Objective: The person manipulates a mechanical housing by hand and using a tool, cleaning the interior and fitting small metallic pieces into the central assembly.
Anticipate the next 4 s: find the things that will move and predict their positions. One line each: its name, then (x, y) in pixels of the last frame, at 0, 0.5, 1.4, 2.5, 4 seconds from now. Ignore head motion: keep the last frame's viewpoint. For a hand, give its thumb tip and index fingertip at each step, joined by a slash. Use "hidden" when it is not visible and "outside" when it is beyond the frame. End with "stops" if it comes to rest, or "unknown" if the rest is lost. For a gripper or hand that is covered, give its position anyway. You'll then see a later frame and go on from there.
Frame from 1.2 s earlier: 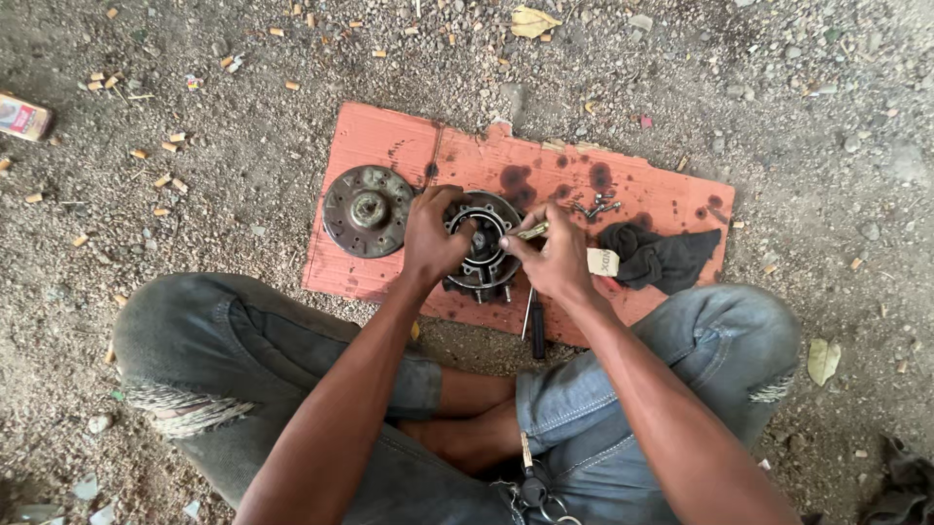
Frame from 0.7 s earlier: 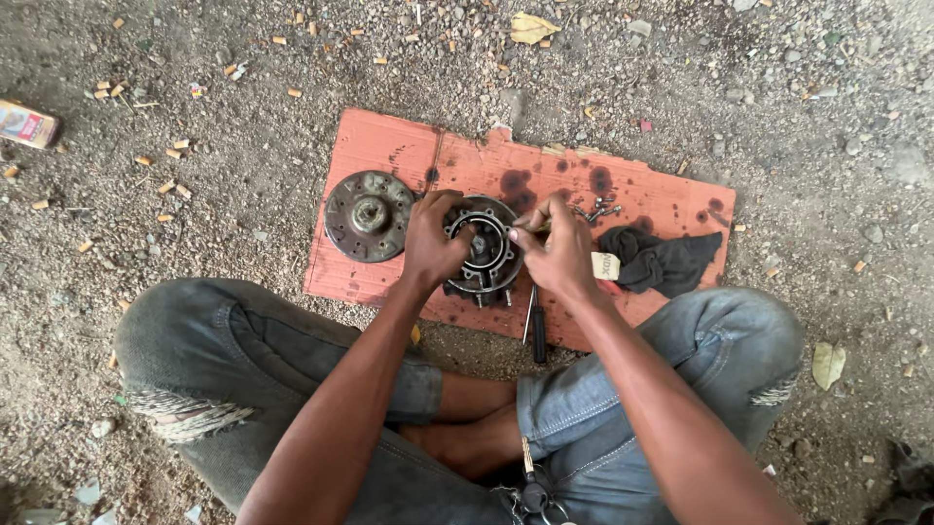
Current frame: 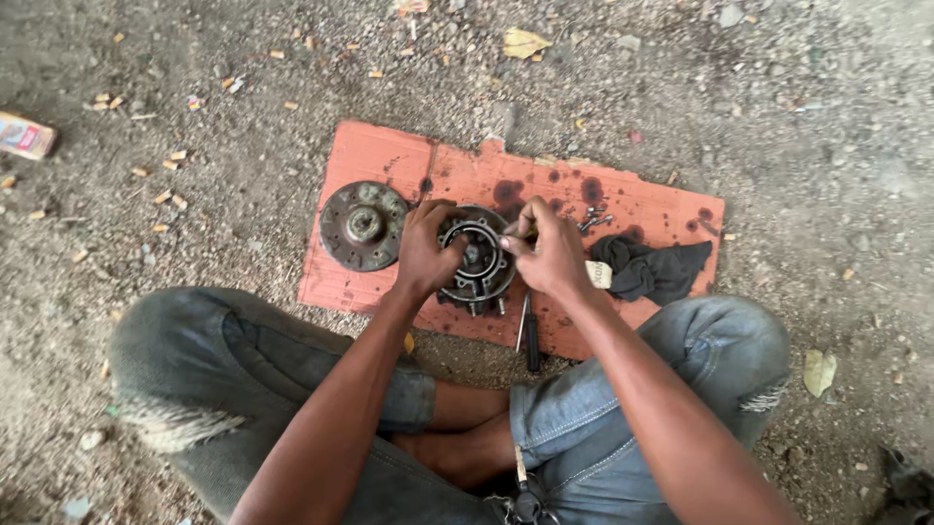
small metal hand tool: (520, 236) (510, 240) (494, 248) (496, 253) (486, 260)
left hand: (462, 242)/(459, 217) (459, 242)/(459, 214) (450, 239)/(446, 213) (435, 208)/(443, 212) (440, 206)/(450, 214)
right hand: (507, 237)/(520, 236) (509, 248)/(495, 242) (514, 239)/(507, 245) (512, 249)/(506, 253) (489, 260)/(499, 275)

